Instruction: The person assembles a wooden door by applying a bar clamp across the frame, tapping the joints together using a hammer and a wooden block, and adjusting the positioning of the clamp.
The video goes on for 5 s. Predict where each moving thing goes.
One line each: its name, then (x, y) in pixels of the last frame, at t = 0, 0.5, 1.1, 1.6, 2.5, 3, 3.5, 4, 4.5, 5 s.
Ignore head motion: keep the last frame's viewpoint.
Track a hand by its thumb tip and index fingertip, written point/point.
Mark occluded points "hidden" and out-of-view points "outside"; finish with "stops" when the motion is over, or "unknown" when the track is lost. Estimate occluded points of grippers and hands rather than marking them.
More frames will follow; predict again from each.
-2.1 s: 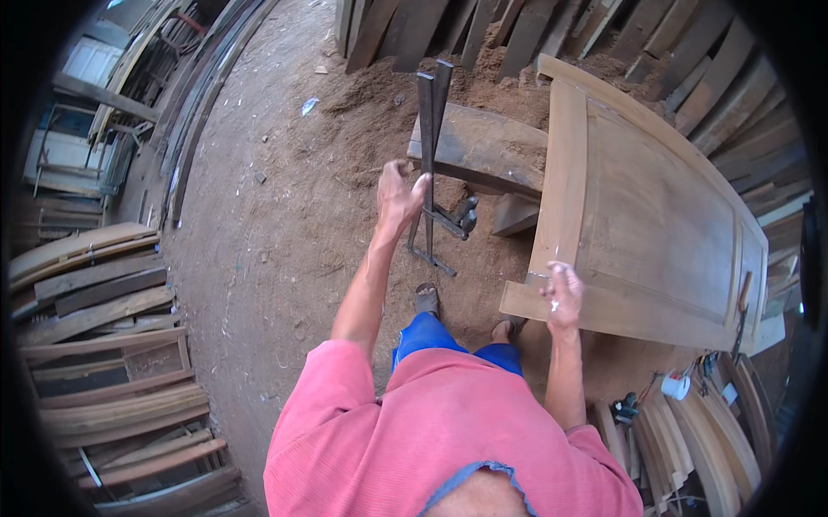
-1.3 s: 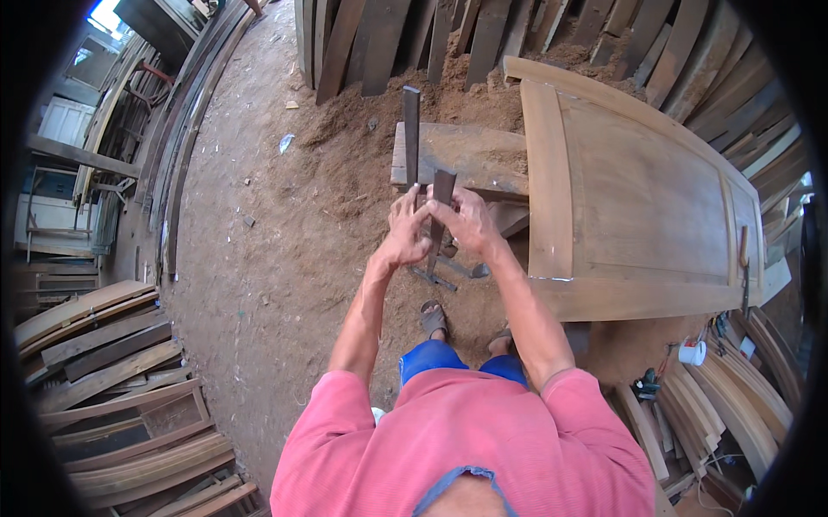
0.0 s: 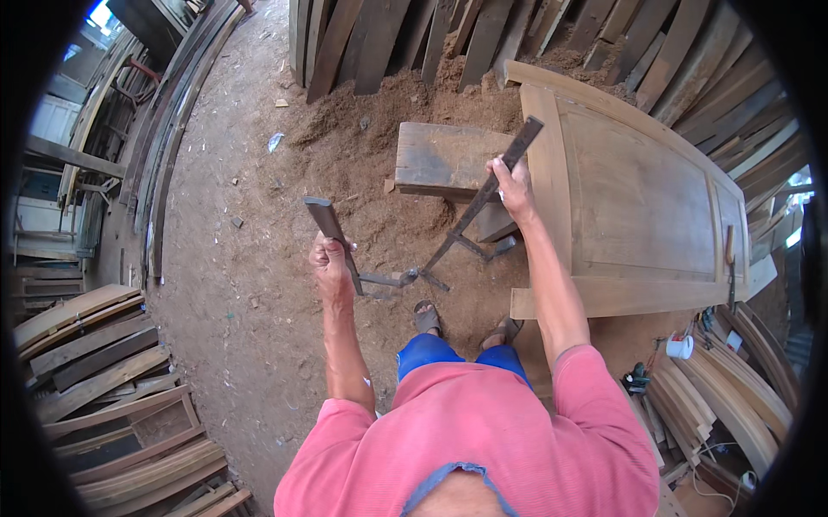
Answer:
long steel bar clamp: (347, 256) (356, 252) (485, 237) (598, 288) (665, 348) (687, 329) (717, 314) (717, 292) (722, 255) (722, 254)
long steel bar clamp: (474, 209) (486, 176) stops
left hand: (327, 240)/(342, 242) (350, 216)/(363, 230) (481, 189)/(490, 163) (447, 285)/(436, 276) (597, 335)/(593, 325) (645, 309)/(642, 301) (685, 285)/(684, 280) (705, 266)/(706, 265) (715, 252)/(716, 255) (714, 244)/(715, 247)
right hand: (496, 160)/(494, 164) (463, 214)/(468, 201) (438, 231)/(437, 256) (608, 264)/(593, 290) (657, 361)/(663, 358) (683, 336)/(691, 332) (716, 341)/(720, 341) (701, 337)/(700, 338) (711, 331)/(710, 334) (711, 329)/(709, 333)

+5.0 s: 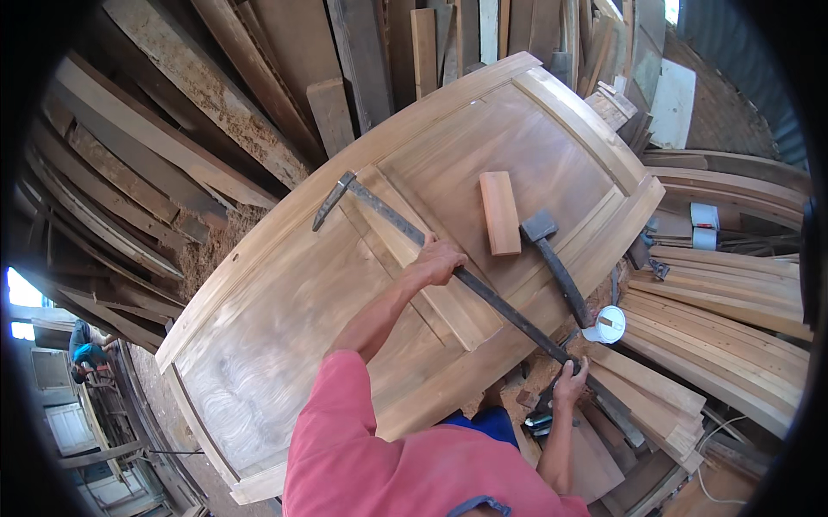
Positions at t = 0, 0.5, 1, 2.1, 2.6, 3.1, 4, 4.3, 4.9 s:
long steel bar clamp: (468, 278) (472, 256) (484, 257) (461, 237) (467, 240) (473, 247) (473, 255) (472, 278) (479, 270)
left hand: (448, 269)/(456, 269) (442, 234)/(451, 234) (444, 218)/(458, 209) (414, 199)/(402, 174) (333, 153)/(320, 149) (333, 141)/(327, 140) (324, 139)/(318, 137) (321, 141)/(317, 133) (314, 143)/(315, 134)
right hand: (567, 364)/(577, 360) (572, 363)/(581, 361) (555, 354)/(567, 349) (554, 359)/(566, 354) (570, 358)/(580, 349) (561, 358)/(575, 355) (549, 357)/(573, 352) (510, 422)/(517, 421) (516, 382)/(502, 376)

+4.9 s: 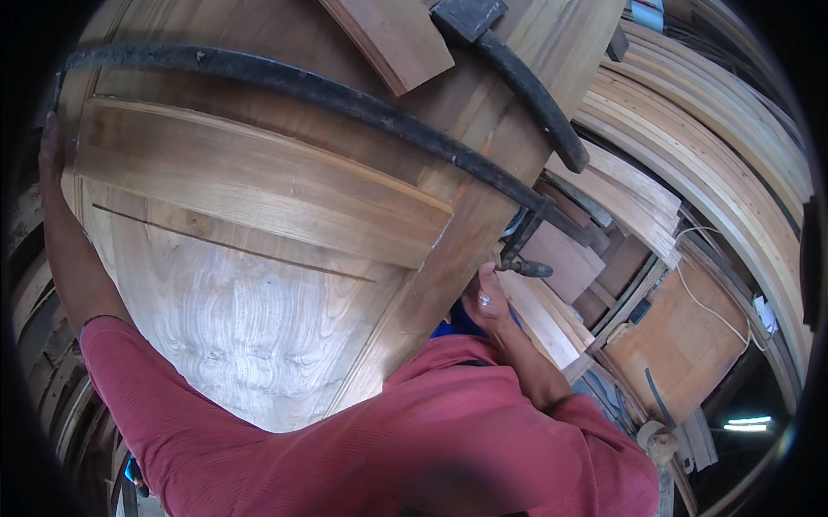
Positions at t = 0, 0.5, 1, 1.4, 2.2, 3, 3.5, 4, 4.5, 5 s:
long steel bar clamp: (356, 105) (291, 80) (317, 76) (285, 60) (282, 73) (283, 77) (335, 95) (328, 94) stops
rectangular wooden block: (391, 28) (391, 28) (391, 28) outside outside stops
right hand: (492, 264)/(462, 245) (495, 255)/(466, 241) (491, 283)/(493, 259) outside (509, 281)/(517, 256) (530, 203)/(539, 204) (529, 266)/(538, 242) (514, 266)/(524, 256) (553, 224)/(557, 194) (538, 266)/(549, 240)

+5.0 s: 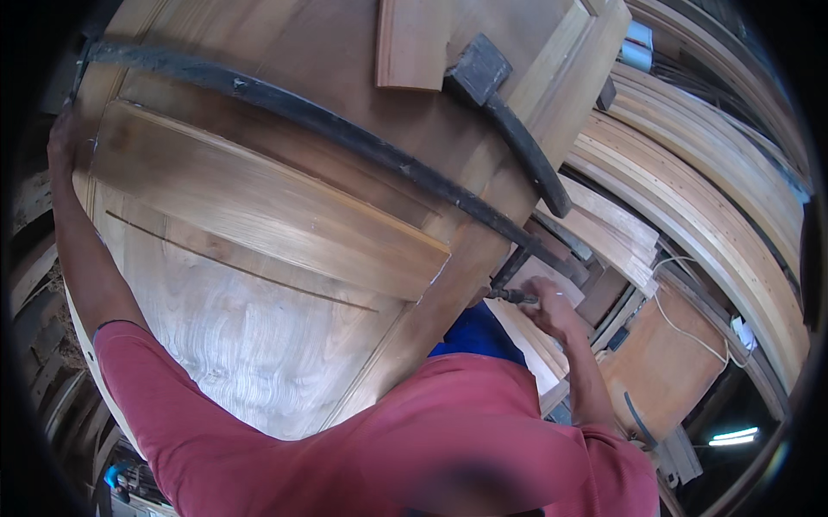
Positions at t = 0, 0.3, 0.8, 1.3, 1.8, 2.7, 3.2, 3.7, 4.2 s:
long steel bar clamp: (347, 133) (349, 134) (338, 128) (323, 118) (317, 108) (319, 89) (358, 120) (361, 117) (355, 110)
rectangular wooden block: (413, 35) (413, 35) (413, 35) (423, 12) outside outside hidden hidden hidden
left hand: (75, 110)/(76, 97) (76, 105)/(73, 99) (69, 106)/(69, 104) (70, 98)/(71, 108) (73, 102)/(75, 115) (79, 75)/(77, 86) (79, 82)/(74, 84) (78, 75)/(74, 93) (77, 78)/(78, 79)
right hand: (522, 301)/(532, 278) (493, 318)/(496, 306) (504, 309)/(517, 293) (384, 33)/outside (545, 149)/(556, 147) (539, 247)/(545, 254) (544, 278)/(547, 285) (515, 265)/(503, 268) (486, 317)/(482, 300)

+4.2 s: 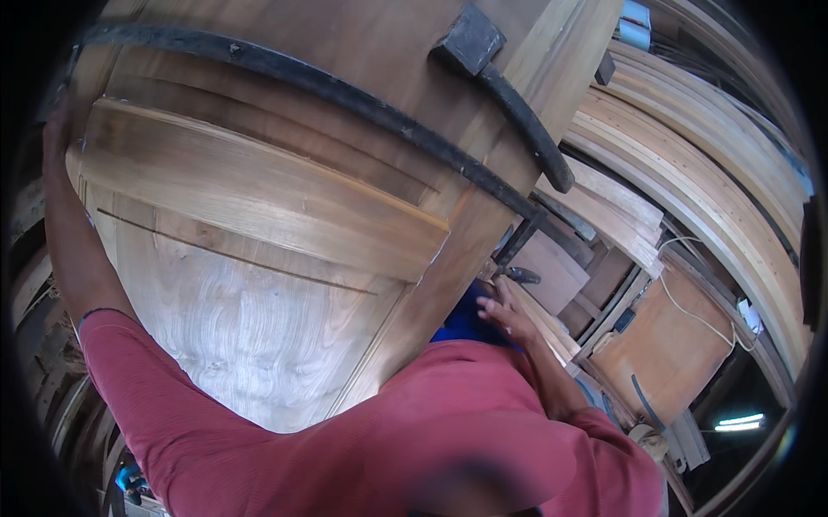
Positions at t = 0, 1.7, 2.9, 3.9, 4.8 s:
long steel bar clamp: (347, 94) (350, 98) (349, 105) (346, 105) (310, 80)
right hand: (489, 297)/(485, 280) (509, 283)/(524, 262) (498, 280)/(503, 272) (499, 277)/(509, 263) (496, 286)/(503, 270)

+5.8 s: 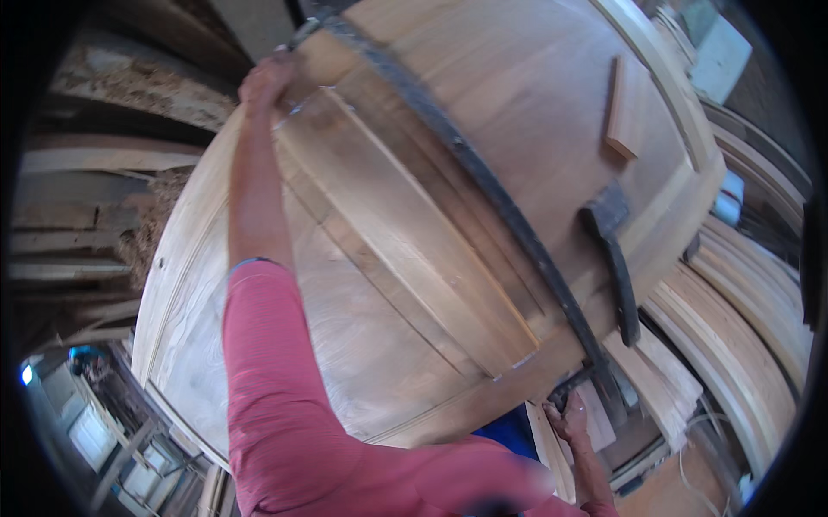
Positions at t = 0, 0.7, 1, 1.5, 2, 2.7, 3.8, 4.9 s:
long steel bar clamp: (489, 184) (493, 216) (498, 227) (523, 259) (534, 260) (498, 210) stops
rectangular wooden block: (627, 107) (627, 107) (627, 107) (627, 107) (627, 107) (627, 107) (627, 107) (484, 146)
left hand: (281, 45)/(271, 59) (285, 117)/(245, 113) (412, 267)/(364, 249) (533, 383)/(522, 367) (533, 380)/(534, 358) (519, 378)/(522, 361) (518, 314)/(502, 294) (516, 147)/(429, 139)
right hand: (546, 410)/(557, 400) (547, 406)/(561, 393) (541, 411)/(550, 392) (544, 401)/(553, 390) (546, 406)/(554, 387) (544, 398)/(557, 384) (637, 272)/(642, 251) (490, 248)/(522, 188)

